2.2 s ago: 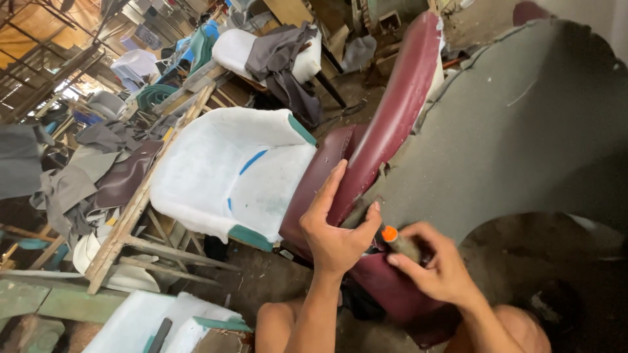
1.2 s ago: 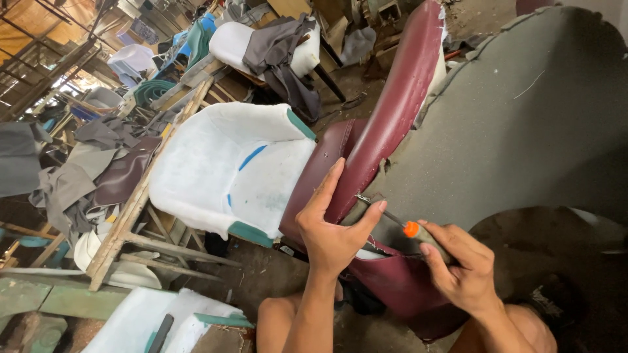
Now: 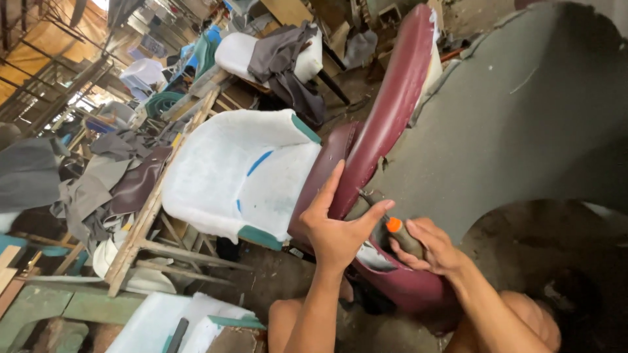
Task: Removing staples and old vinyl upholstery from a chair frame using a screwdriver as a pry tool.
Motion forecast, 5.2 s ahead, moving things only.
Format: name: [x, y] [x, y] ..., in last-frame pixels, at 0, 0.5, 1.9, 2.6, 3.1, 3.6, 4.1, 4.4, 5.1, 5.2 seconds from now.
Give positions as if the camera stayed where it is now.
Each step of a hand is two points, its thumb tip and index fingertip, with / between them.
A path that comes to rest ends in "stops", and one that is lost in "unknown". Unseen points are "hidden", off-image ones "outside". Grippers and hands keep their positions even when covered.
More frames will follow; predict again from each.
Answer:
screwdriver with orange and grey handle: [395, 227] [397, 229] [577, 209] [373, 157] [405, 176] [367, 151] [406, 148] [449, 190] [368, 261] [363, 269]
maroon vinyl chair: [360, 165] [357, 165] [336, 171] [328, 176] [317, 181] [317, 181] [343, 175] [342, 174] [326, 182] [323, 184]
grey foam backing sheet: [510, 123] [510, 123] [510, 123] [444, 107] [462, 123] [455, 110] [487, 119] [498, 148] [512, 153] [512, 153]
left hand: [391, 201]/[340, 164] [373, 196]/[339, 159] [321, 190]/[331, 190] [305, 190]/[312, 199] [345, 288]/[348, 288] [293, 239]/[284, 217] [342, 223]/[299, 186] [346, 228]/[307, 188] [290, 228]/[297, 227] [287, 226]/[295, 231]
right hand: [411, 220]/[396, 250] [413, 243]/[389, 239] [574, 228]/[569, 225] [357, 169]/[360, 159] [387, 185]/[395, 183] [360, 172]/[366, 156] [396, 181]/[397, 192] [428, 217]/[424, 219] [355, 272]/[361, 262] [353, 278]/[356, 272]

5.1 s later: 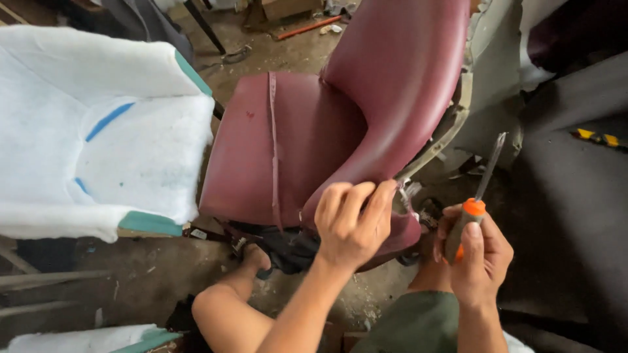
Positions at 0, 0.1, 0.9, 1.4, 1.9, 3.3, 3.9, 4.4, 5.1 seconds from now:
screwdriver with orange and grey handle: [474, 209] [468, 218] [459, 160] [463, 186] [421, 224] [409, 111] [401, 109] [342, 167] [471, 222]
maroon vinyl chair: [343, 132] [338, 135] [337, 133] [354, 138] [332, 138] [308, 203] [319, 200] [317, 247] [317, 247]
left hand: [389, 186]/[392, 185] [386, 184]/[386, 190] [337, 210]/[319, 182] [331, 210]/[319, 182] [328, 212]/[318, 187] [434, 167]/[404, 132] [431, 163]/[399, 134] [364, 176]/[372, 171] [429, 205]/[400, 161]
right hand: [470, 223]/[445, 213] [464, 230]/[441, 224] [454, 175]/[449, 181] [454, 197]/[442, 192] [407, 232]/[404, 229] [396, 190]/[390, 191] [403, 206]/[395, 229] [412, 237]/[417, 223] [476, 238]/[460, 225]

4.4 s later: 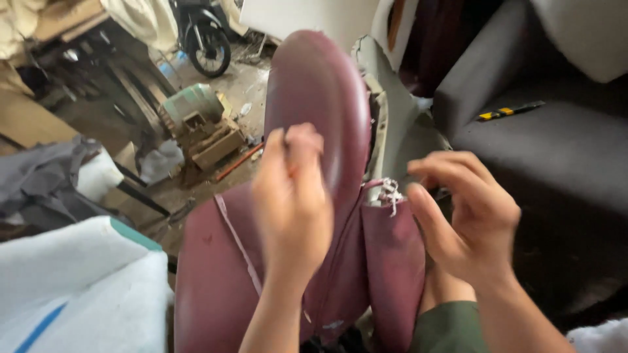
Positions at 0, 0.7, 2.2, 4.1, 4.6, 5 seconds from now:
screwdriver with orange and grey handle: [287, 147] [452, 171] [438, 239] [392, 219] [400, 205] [422, 215]
maroon vinyl chair: [304, 206] [304, 206] [278, 244] [249, 265] [244, 280] [246, 280]
left hand: [311, 134]/[321, 144] [400, 162]/[344, 130] [373, 249]/[286, 230] [351, 260]/[290, 240] [341, 261]/[283, 243] [381, 287]/[284, 237]
right hand: [405, 191]/[401, 177] [468, 179]/[446, 185] [449, 240]/[455, 220] [396, 216]/[422, 213] [406, 221]/[394, 202] [418, 224]/[423, 213]

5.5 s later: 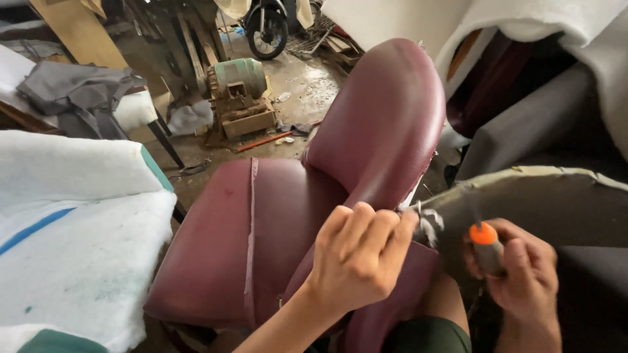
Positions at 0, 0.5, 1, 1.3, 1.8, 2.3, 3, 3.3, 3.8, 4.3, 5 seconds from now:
screwdriver with orange and grey handle: [483, 235] [465, 241] [464, 245] [475, 237] [431, 228] [432, 234] [447, 233] [428, 228] [432, 247] [436, 266] [448, 54]
maroon vinyl chair: [324, 196] [327, 188] [326, 188] [320, 194] [315, 192] [305, 199] [303, 199] [304, 197] [304, 177] [298, 201] [326, 211]
left hand: [409, 220]/[409, 217] [406, 252]/[406, 238] [377, 242]/[364, 226] [388, 242]/[356, 195] [385, 237]/[355, 193] [386, 242]/[350, 199] [387, 239]/[345, 194] [389, 240]/[345, 192] [376, 237]/[328, 196] [404, 231]/[404, 206] [429, 244]/[431, 237]
right hand: [510, 243]/[472, 240] [468, 245]/[475, 230] [473, 250]/[470, 233] [484, 246]/[485, 224] [438, 236]/[435, 221] [438, 213]/[434, 222] [426, 230]/[428, 208] [436, 231]/[420, 230] [424, 277]/[415, 278] [431, 270]/[426, 267] [449, 86]/[432, 119]

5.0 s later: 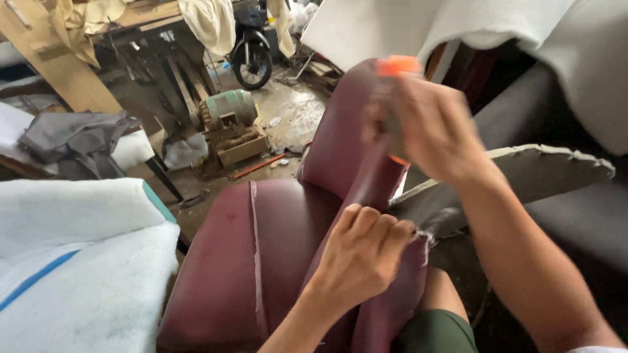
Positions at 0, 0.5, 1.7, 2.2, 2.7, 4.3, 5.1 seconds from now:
screwdriver with orange and grey handle: [397, 71] [318, 114] [309, 135] [308, 129] [304, 135] [343, 129] hidden
maroon vinyl chair: [314, 216] [322, 201] [325, 190] [325, 194] [327, 194] [307, 215] [285, 230]
left hand: [406, 234]/[408, 228] [413, 244]/[423, 235] [462, 267]/[423, 264] [430, 255]/[400, 292] [391, 318]/[401, 317] [362, 333]/[355, 320] [348, 316]/[341, 337]
right hand: [403, 97]/[395, 125] [322, 120]/[345, 152] [319, 143]/[355, 150] [312, 140]/[355, 151] [316, 145]/[359, 151] [363, 132]/[372, 146] unknown

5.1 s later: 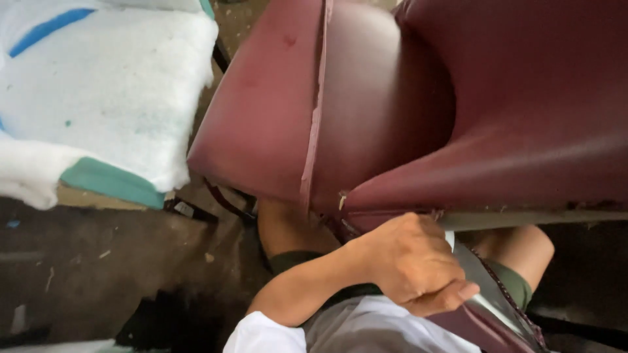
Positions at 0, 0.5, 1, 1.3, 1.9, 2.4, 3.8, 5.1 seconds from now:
screwdriver with orange and grey handle: hidden hidden outside outside outside [606, 298] [514, 250] [529, 257]
maroon vinyl chair: [412, 108] [483, 105] [501, 103] [517, 107] [542, 105] [524, 97] [459, 101] [419, 95]
grey foam backing sheet: [530, 219] outside outside outside outside outside [623, 255] [623, 255]
left hand: [472, 286]/[429, 283] [555, 255]/[577, 220] [614, 281]/[601, 258] [608, 305]/[578, 286] [563, 232]/[516, 237] [501, 230]/[484, 246] [485, 231]/[423, 205] [488, 233]/[431, 150]

